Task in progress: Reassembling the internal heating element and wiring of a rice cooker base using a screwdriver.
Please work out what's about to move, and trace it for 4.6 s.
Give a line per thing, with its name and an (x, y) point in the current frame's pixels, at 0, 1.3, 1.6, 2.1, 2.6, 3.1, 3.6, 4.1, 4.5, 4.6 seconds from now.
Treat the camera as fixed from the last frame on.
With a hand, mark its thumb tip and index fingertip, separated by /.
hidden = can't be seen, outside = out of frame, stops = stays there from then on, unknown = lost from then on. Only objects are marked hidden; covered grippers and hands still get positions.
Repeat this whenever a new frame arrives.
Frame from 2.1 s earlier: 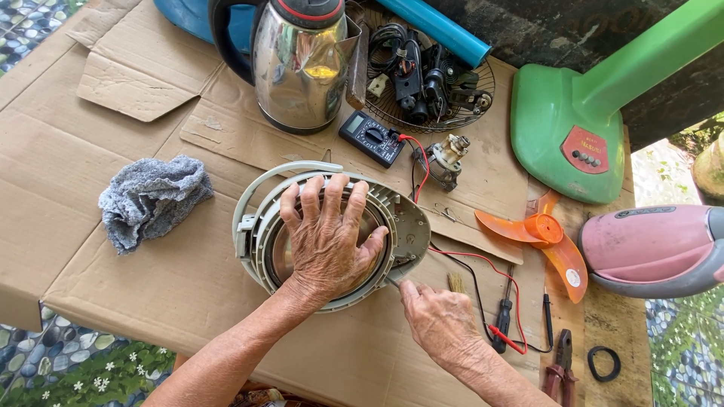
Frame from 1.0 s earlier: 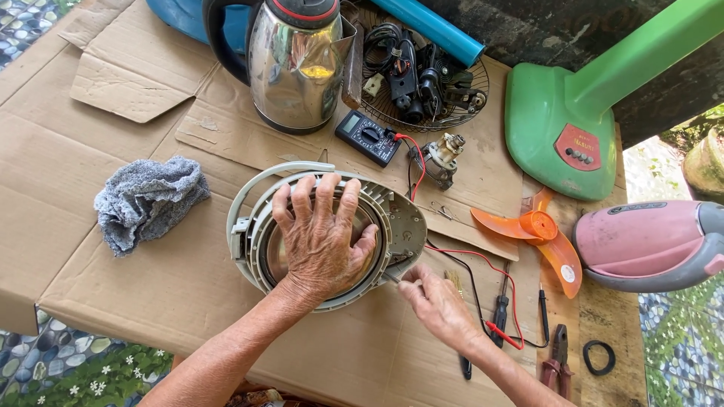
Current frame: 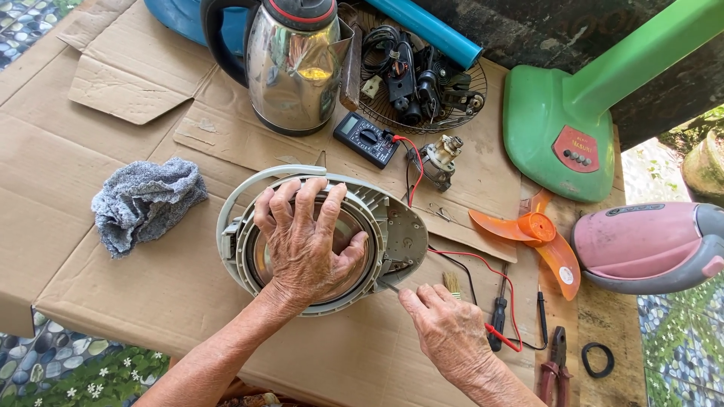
left hand: (361, 232)/(344, 186) (365, 235)/(348, 188) (369, 238)/(360, 194) (367, 235)/(360, 193) (368, 241)/(358, 196) (363, 239)/(351, 193) (363, 237)/(352, 192) (364, 238)/(353, 192) (367, 239)/(354, 192) (370, 240)/(360, 192)
right hand: (419, 309)/(408, 294) (416, 313)/(401, 289) (403, 317)/(395, 297) (404, 290)/(402, 289) (401, 313)/(396, 301) stops

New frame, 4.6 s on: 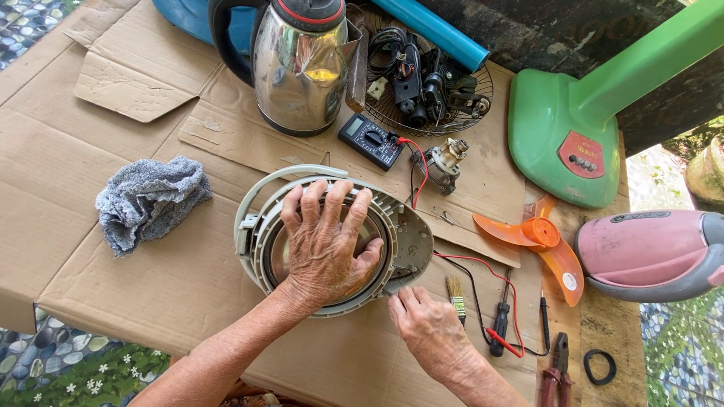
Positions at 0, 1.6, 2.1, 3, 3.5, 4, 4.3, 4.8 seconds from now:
grey round cooker base with metal heating plate: (331, 242) (350, 232) stops
clear-handled tester screwdriver with yellow cap: (390, 295) (429, 303) (425, 307) (438, 306) (431, 287) (423, 298) (425, 303) (427, 305)
left hand: (375, 237)/(365, 188) outside unknown
right hand: (408, 311)/(402, 299) (431, 320)/(426, 305) (430, 325)/(424, 311) (438, 315)/(442, 303) (425, 295)/(432, 281) (418, 306)/(423, 293) (420, 311)/(421, 298) (424, 315)/(425, 302)

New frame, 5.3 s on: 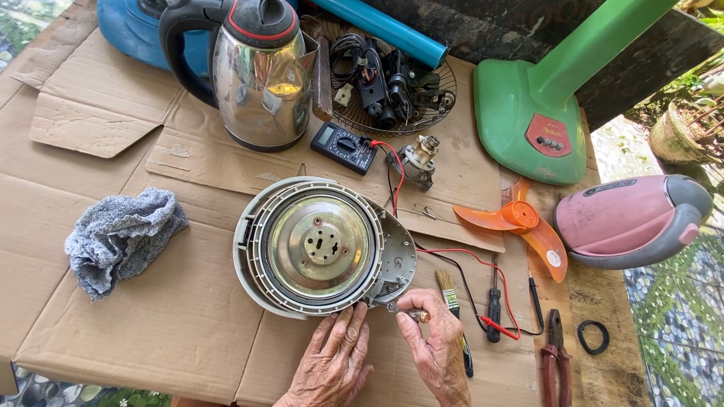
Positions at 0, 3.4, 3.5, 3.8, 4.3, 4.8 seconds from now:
grey round cooker base with metal heating plate: (322, 246) (343, 242) (343, 242) (330, 237) (327, 246) (328, 244)
clear-handled tester screwdriver with yellow cap: (407, 311) (601, 367) (528, 306) (427, 268) (434, 288) (430, 291)
right hand: (401, 320)/(401, 306) (636, 366)/(634, 360) (539, 300)/(539, 295) (436, 258)/(430, 255) (430, 289)/(434, 282) (430, 291)/(430, 286)

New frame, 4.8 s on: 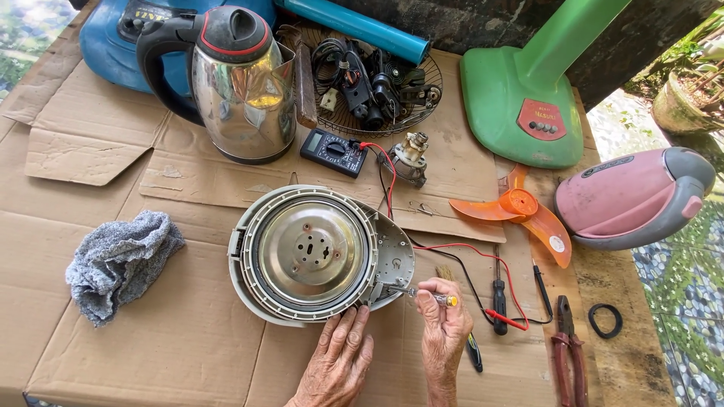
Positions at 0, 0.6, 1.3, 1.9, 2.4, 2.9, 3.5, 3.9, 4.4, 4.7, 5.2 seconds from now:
clear-handled tester screwdriver with yellow cap: (421, 294) (424, 291) (419, 312) (415, 318) (424, 314) (415, 311) (406, 321) (402, 322) (403, 312) (405, 313) (404, 299)
left hand: (365, 356)/(367, 334) (364, 355)/(366, 337) (361, 355)/(363, 340) (361, 358)/(361, 342) stops
right hand: (421, 294)/(421, 289) (430, 289)/(429, 284) (415, 311)/(412, 306) (409, 321)/(412, 313) (422, 317)/(422, 308) (412, 316)/(414, 305) (394, 322)/(401, 312) (391, 324)/(397, 313) (391, 312)/(399, 307) (394, 313)/(402, 310) (388, 299)/(400, 295)

